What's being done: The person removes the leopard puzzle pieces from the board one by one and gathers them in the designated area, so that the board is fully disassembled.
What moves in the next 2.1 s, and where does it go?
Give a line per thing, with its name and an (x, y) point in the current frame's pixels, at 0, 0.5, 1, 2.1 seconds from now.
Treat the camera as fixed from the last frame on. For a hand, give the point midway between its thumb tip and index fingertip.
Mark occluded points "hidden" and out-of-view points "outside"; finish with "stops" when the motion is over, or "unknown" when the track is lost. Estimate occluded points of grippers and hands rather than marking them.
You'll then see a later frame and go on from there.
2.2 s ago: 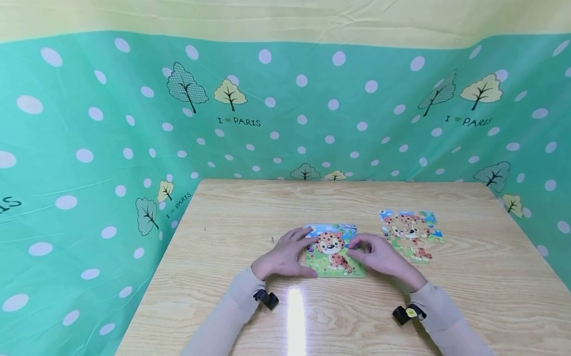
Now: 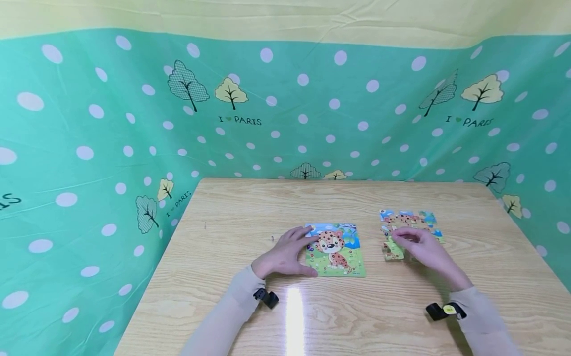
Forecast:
green leopard puzzle piece: (393, 250) (412, 248) (427, 251) hidden
right hand: (391, 238) (413, 237) (428, 238) unknown

